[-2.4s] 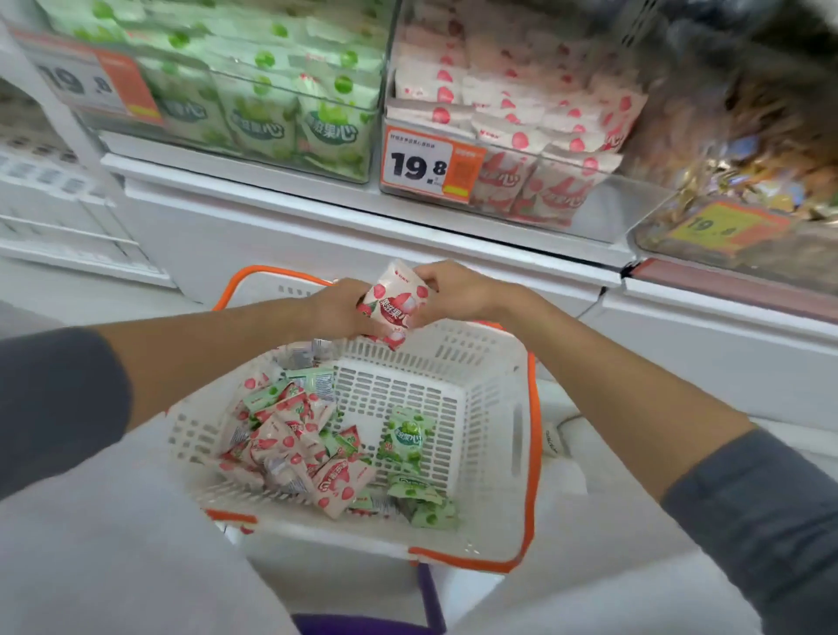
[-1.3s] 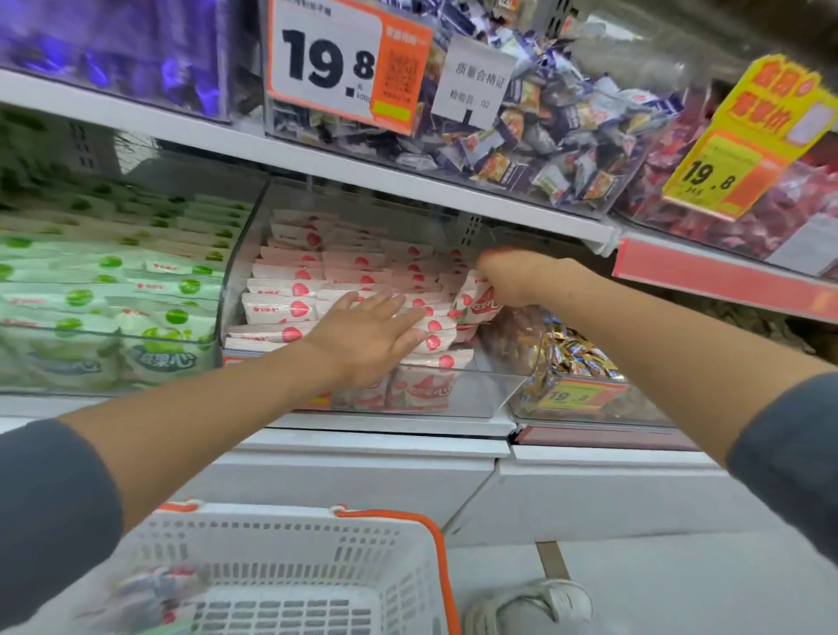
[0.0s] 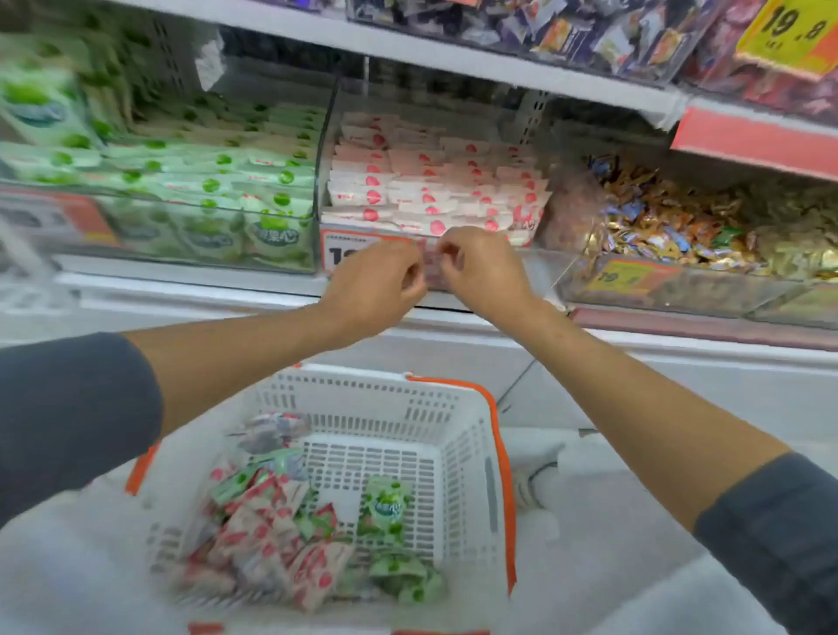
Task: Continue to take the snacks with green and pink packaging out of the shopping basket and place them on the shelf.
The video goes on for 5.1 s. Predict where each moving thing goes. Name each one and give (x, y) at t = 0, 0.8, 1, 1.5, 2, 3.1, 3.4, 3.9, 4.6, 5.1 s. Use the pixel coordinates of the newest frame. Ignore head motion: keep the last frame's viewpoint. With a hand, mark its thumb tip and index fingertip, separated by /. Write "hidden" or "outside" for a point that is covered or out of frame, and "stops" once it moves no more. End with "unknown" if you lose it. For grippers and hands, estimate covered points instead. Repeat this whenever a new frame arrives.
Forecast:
pink snack packet: hidden (332, 431) (373, 372) (554, 176) (536, 215) (524, 212) (522, 220) (526, 223) (527, 200) hidden
left hand: (419, 274)/(411, 282) (324, 464)/(335, 423) (359, 401)/(348, 399) (494, 216)/(498, 191) (488, 226)/(489, 202) (487, 227)/(489, 201) (488, 227)/(491, 202) (488, 227)/(490, 201) (430, 278)/(428, 281) unknown
right hand: (450, 257)/(440, 258) (340, 422)/(337, 427) (378, 374)/(376, 356) (574, 177)/(581, 178) (547, 207)/(540, 213) (522, 235)/(530, 213) (508, 222)/(522, 207) (508, 214)/(536, 207) (482, 239)/(475, 244) unknown

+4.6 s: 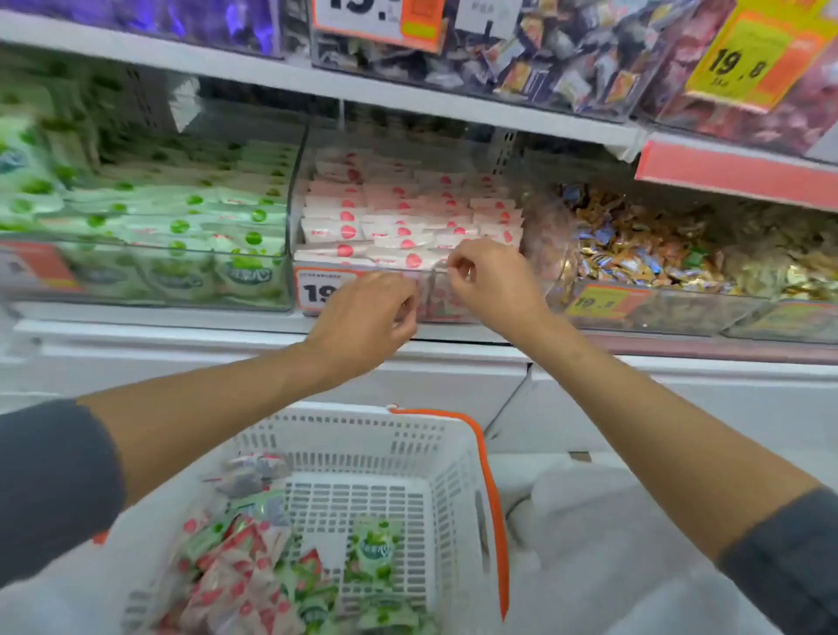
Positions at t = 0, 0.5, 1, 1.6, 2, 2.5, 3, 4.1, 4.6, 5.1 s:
pink snack packet: hidden hidden (299, 565) (369, 410) (355, 404) (362, 404) (451, 310) (506, 253) stops

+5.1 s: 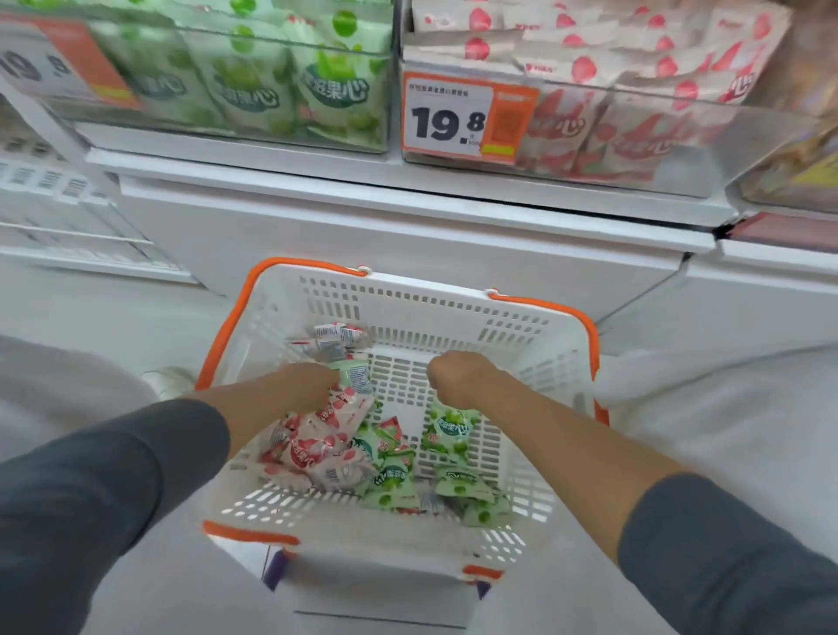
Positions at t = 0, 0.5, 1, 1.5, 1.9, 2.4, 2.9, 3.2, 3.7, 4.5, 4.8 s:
pink snack packet: (340, 412) (438, 306) (774, 20) (744, 82) (728, 90) (720, 107) (743, 91) stops
pink snack packet: hidden hidden hidden hidden hidden hidden hidden (334, 428) (344, 413) (556, 269) (680, 144)
left hand: (319, 396)/(329, 391) (415, 296)/(408, 307) (624, 117)/(638, 32) (617, 123)/(635, 22) (618, 124)/(635, 23) (619, 125)/(636, 27) (590, 128)/(630, 66) (386, 321)/(399, 315) (319, 393)/(350, 380) (545, 312)/(535, 293) (629, 230)/(632, 182)
right hand: (459, 383)/(454, 395) (446, 325)/(446, 313) (765, 58)/(775, 44) (742, 76)/(727, 66) (732, 86)/(731, 41) (732, 84)/(716, 50) (761, 17)/(729, 13) (490, 313)/(475, 316) (464, 393)/(459, 396) (542, 178)/(590, 239) (651, 181)/(657, 164)

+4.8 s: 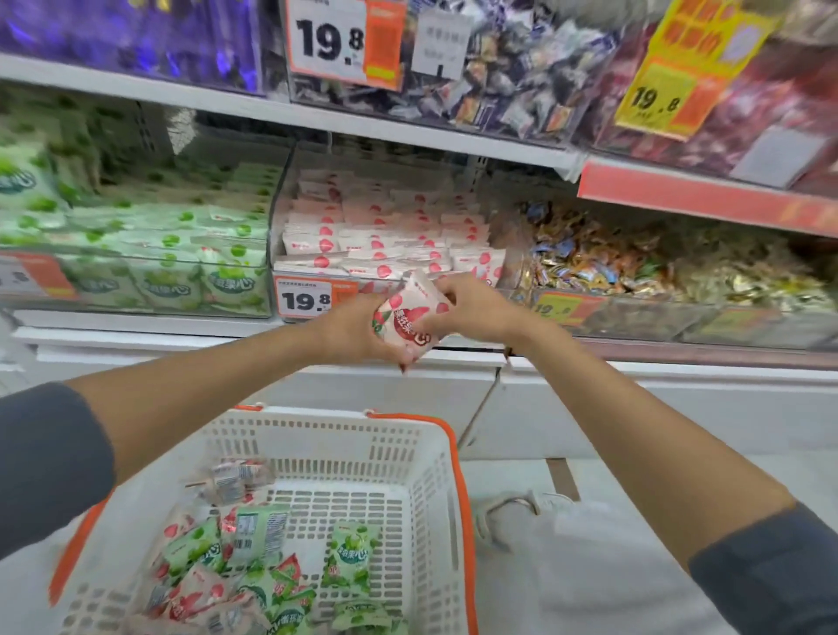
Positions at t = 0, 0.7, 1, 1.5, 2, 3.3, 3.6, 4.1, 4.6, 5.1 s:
pink snack packet: (410, 316) (481, 277) (475, 291) stops
pink snack packet: hidden (246, 460) (246, 460) (246, 460) (246, 460) (241, 475) (250, 471) (273, 378) (285, 336) (332, 214)
left hand: (415, 359)/(412, 332) (407, 314)/(420, 264) (407, 315)/(420, 264) (406, 317)/(417, 265) (410, 282)/(416, 246) (233, 496)/(233, 477) (247, 457)/(245, 463) (266, 334)/(268, 380) (275, 307)/(279, 355) (275, 204)/(268, 182)
right hand: (418, 331)/(422, 322) (498, 266)/(495, 268) (495, 276)/(493, 271) (481, 285)/(493, 266) (459, 236)/(459, 229) (329, 495)/(325, 507) (322, 484)/(318, 464) (278, 373)/(266, 394) (312, 317)/(290, 359) (354, 227)/(354, 229)

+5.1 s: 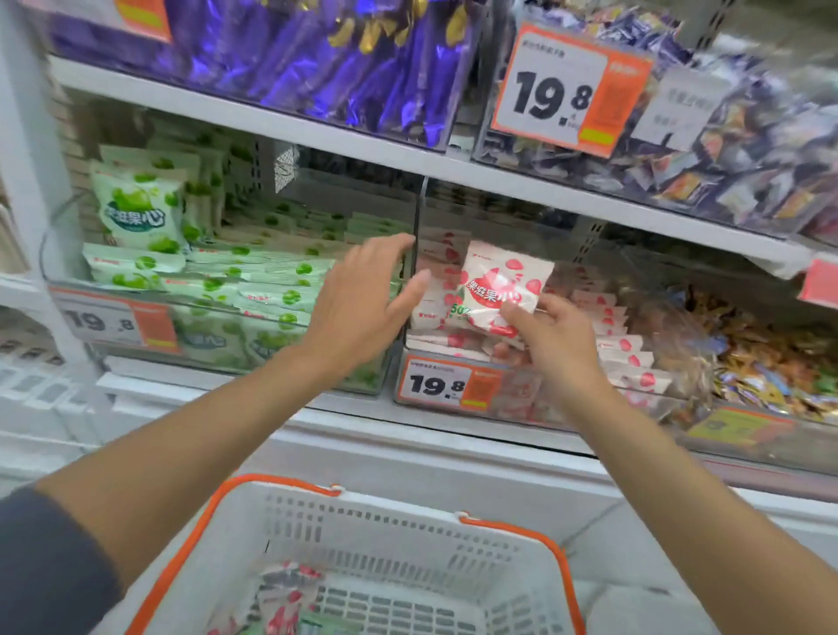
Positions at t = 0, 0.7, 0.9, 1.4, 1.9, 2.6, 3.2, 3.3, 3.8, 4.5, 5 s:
pink snack packet: (500, 292) (452, 194) (450, 205) (453, 207) (447, 204) (447, 204) (447, 204) (447, 204) (447, 204) (447, 204) hidden
pink snack packet: (293, 590) (293, 590) (293, 590) (293, 590) (293, 590) (294, 589) (394, 497) (396, 491) (395, 433) (477, 209) (456, 205)
left hand: (426, 271)/(412, 242) (434, 271)/(435, 241) (433, 269)/(435, 242) (434, 270)/(436, 242) (397, 385)/(391, 379) (275, 596)/(285, 563) (371, 439)/(364, 492) (392, 418)/(373, 468) (370, 375)/(358, 445) (379, 263)/(376, 266) (377, 263)/(376, 273)
right hand: (506, 304)/(505, 306) (462, 214)/(458, 208) (457, 219)/(464, 207) (472, 222)/(490, 205) (445, 343)/(434, 337) (410, 595)/(400, 595) (383, 523)/(395, 480) (392, 510)/(390, 482) (418, 402)/(408, 412) (481, 199)/(502, 201) (446, 208)/(455, 209)

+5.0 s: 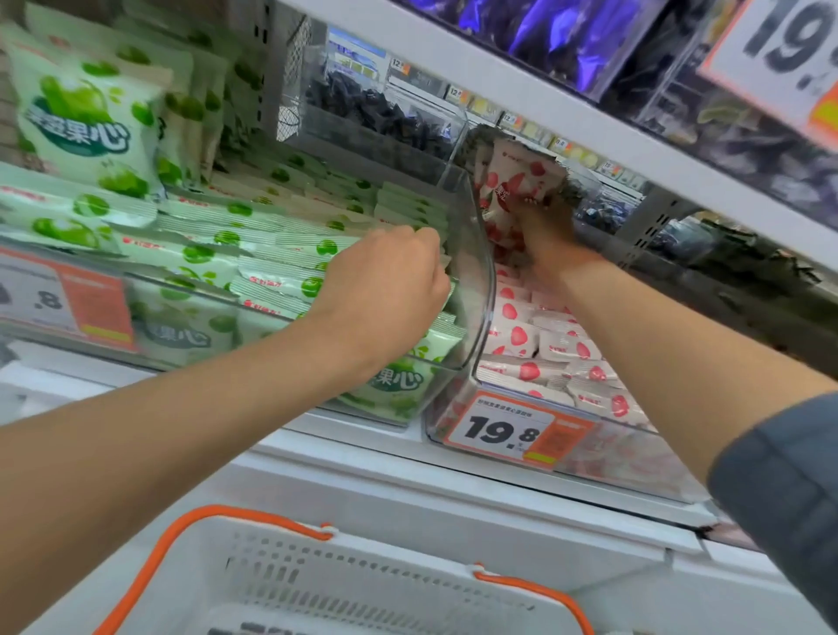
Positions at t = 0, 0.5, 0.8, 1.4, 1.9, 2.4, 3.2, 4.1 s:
pink snack packet: (519, 190) (510, 198) (511, 199) (509, 198) (512, 206) (559, 218) stops
pink snack packet: hidden hidden hidden hidden hidden outside outside (531, 518)
left hand: (435, 251)/(427, 264) (435, 250)/(426, 267) (432, 249)/(423, 272) (434, 248)/(426, 268) (436, 241)/(432, 259) (365, 541)/(359, 556) outside/(276, 630) (482, 428)/(441, 475)
right hand: (504, 192)/(512, 195) (505, 221)/(511, 217) (503, 212)/(511, 211) (524, 215)/(520, 215) (525, 227)/(556, 212) (450, 522)/(436, 516) outside (473, 492)/(457, 466)

